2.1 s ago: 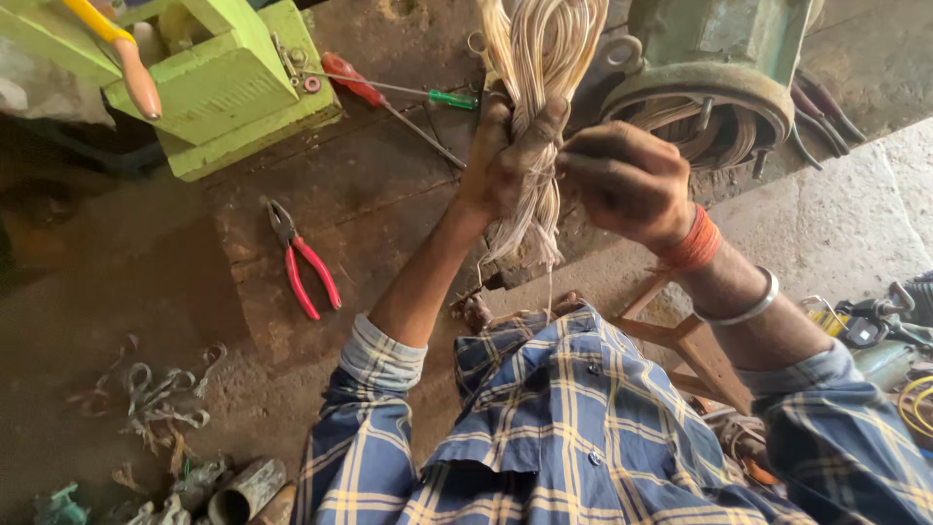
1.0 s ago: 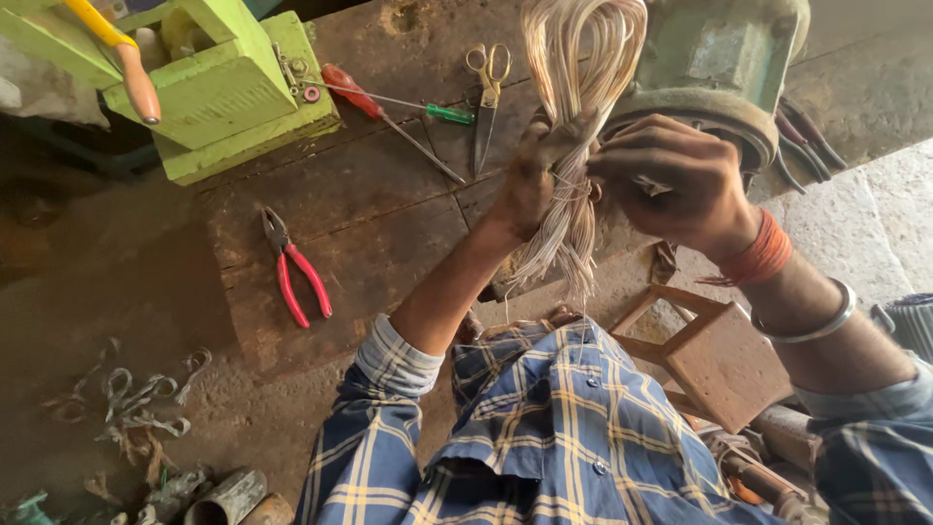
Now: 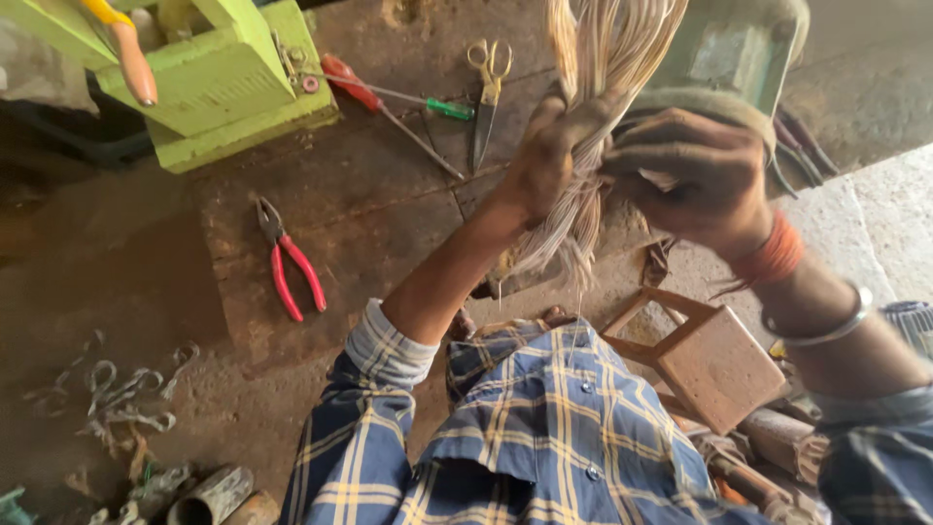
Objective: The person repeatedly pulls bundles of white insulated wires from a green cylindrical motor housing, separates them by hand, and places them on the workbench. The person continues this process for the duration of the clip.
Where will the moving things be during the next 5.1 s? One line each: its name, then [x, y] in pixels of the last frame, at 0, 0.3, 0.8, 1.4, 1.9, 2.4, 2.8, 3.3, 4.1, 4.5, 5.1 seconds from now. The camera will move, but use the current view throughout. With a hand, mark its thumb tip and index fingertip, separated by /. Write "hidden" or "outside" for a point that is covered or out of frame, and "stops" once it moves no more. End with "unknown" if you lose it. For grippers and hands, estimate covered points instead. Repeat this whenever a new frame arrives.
looped white wire bundle: [595, 120] [595, 114] [595, 117] [603, 107] [587, 96] [574, 94] [570, 77] [566, 59] [543, 45] [551, 50] [564, 54]
left hand: [606, 102]/[620, 103] [624, 118]/[626, 95] [613, 93]/[625, 130] [620, 87]/[617, 120] [604, 90]/[598, 80] [606, 100]/[572, 72] [598, 101]/[568, 65] [590, 106]/[553, 65] [563, 116]/[525, 60] [579, 124]/[524, 65] [576, 110]/[531, 67]
right hand: [618, 172]/[613, 167] [629, 192]/[601, 169] [628, 207]/[598, 166] [629, 177]/[612, 159] [614, 159]/[636, 149] [602, 186]/[616, 147] [593, 177]/[616, 137] [592, 170]/[618, 143] [599, 144]/[638, 112] [600, 156]/[652, 114] [594, 181]/[607, 130]

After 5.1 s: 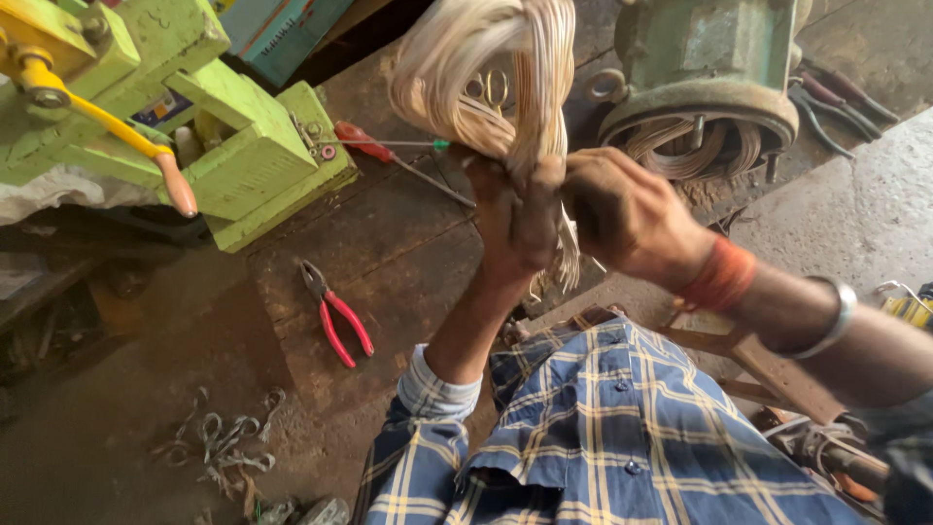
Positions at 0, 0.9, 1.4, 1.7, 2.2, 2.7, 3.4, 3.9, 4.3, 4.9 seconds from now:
looped white wire bundle: [510, 117] [503, 147] [454, 154] [395, 226] [393, 216] stops
green cylindrical motor housing: [703, 73] [703, 73] [703, 73] [703, 73] [728, 119] [731, 109] [704, 96] [716, 109] [796, 131] [771, 116]
left hand: [537, 159]/[487, 132] [518, 170]/[525, 160] [475, 212]/[475, 169] [412, 222]/[375, 185] [637, 150]/[717, 108] [662, 164]/[688, 118] [773, 151]/[753, 95] [770, 162]/[774, 97] [779, 174]/[795, 98] [778, 162]/[779, 82]
right hand: [568, 220]/[560, 180] [554, 215]/[552, 193] [517, 247]/[527, 187] [631, 258]/[636, 244] [636, 194]/[655, 185] [658, 204]/[661, 183] [622, 167]/[645, 146] [613, 168]/[622, 174] [617, 191]/[622, 180] [622, 172]/[619, 177]

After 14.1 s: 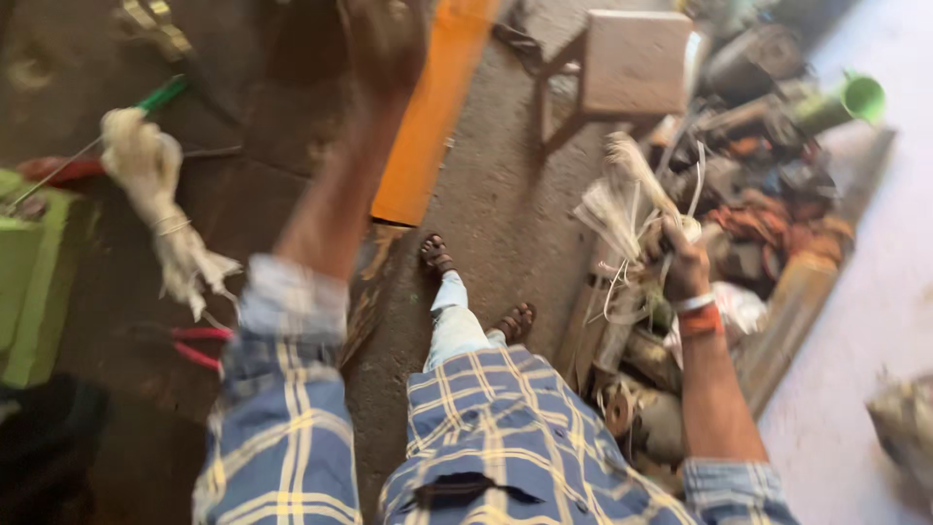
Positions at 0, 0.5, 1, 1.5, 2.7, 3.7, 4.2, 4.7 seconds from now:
thin white wire bundle: [641, 211] [590, 204] [581, 194] [569, 166] [576, 148] [435, 336] outside [256, 520]
right hand: [664, 219]/[659, 229] [617, 198]/[602, 206] [656, 189]/[623, 221] [679, 216]/[643, 246] [633, 160]/[663, 190] [507, 321]/[504, 292] [418, 191]/[424, 194] outside

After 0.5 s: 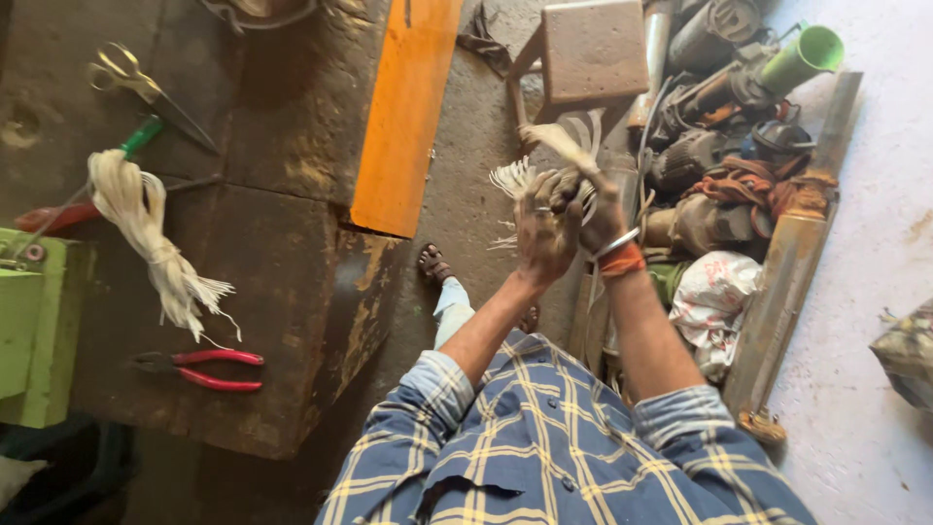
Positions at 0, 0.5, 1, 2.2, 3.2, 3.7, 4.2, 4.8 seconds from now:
thin white wire bundle: [554, 168] [544, 158] [531, 135] [519, 100] [397, 292] outside [259, 518] [259, 518]
green cylindrical motor housing: [262, 12] [262, 12] [262, 12] [262, 12] [262, 12] [262, 12] [262, 12] outside
left hand: [575, 204]/[547, 171] [523, 193]/[554, 215] [531, 159]/[533, 164] [576, 85]/[554, 142] [391, 269]/[431, 254] outside [356, 140]/[272, 102] outside
right hand: [587, 166]/[574, 176] [621, 149]/[593, 185] [649, 175]/[617, 210] [580, 110]/[614, 136] [458, 262]/[454, 236] [380, 168]/[388, 173] outside outside

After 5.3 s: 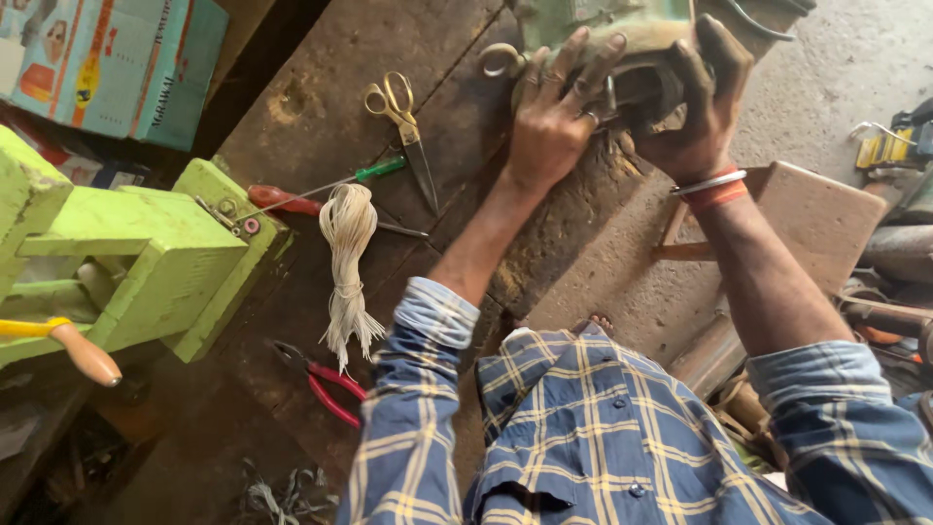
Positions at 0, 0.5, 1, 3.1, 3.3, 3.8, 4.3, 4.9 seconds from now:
white wire coil bundle: hidden hidden hidden [651, 121] [666, 134] [687, 147] [631, 156] [659, 185]
green cylindrical motor housing: [612, 41] [630, 73] [620, 84] [616, 16] [611, 22] [625, 38] stops
left hand: [596, 94]/[592, 101] [594, 106]/[606, 72] [609, 91]/[599, 79] [752, 58]/outside [734, 46]/[714, 0] [679, 86]/[671, 98] [640, 169]/[635, 171] [629, 190]/[627, 182]
right hand: [617, 105]/[677, 40] [624, 128]/[696, 44] [642, 94]/[698, 48] [583, 158]/[594, 142] [603, 164]/[597, 146] [649, 156]/[637, 149] [660, 159]/[673, 175] [661, 177]/[660, 160]

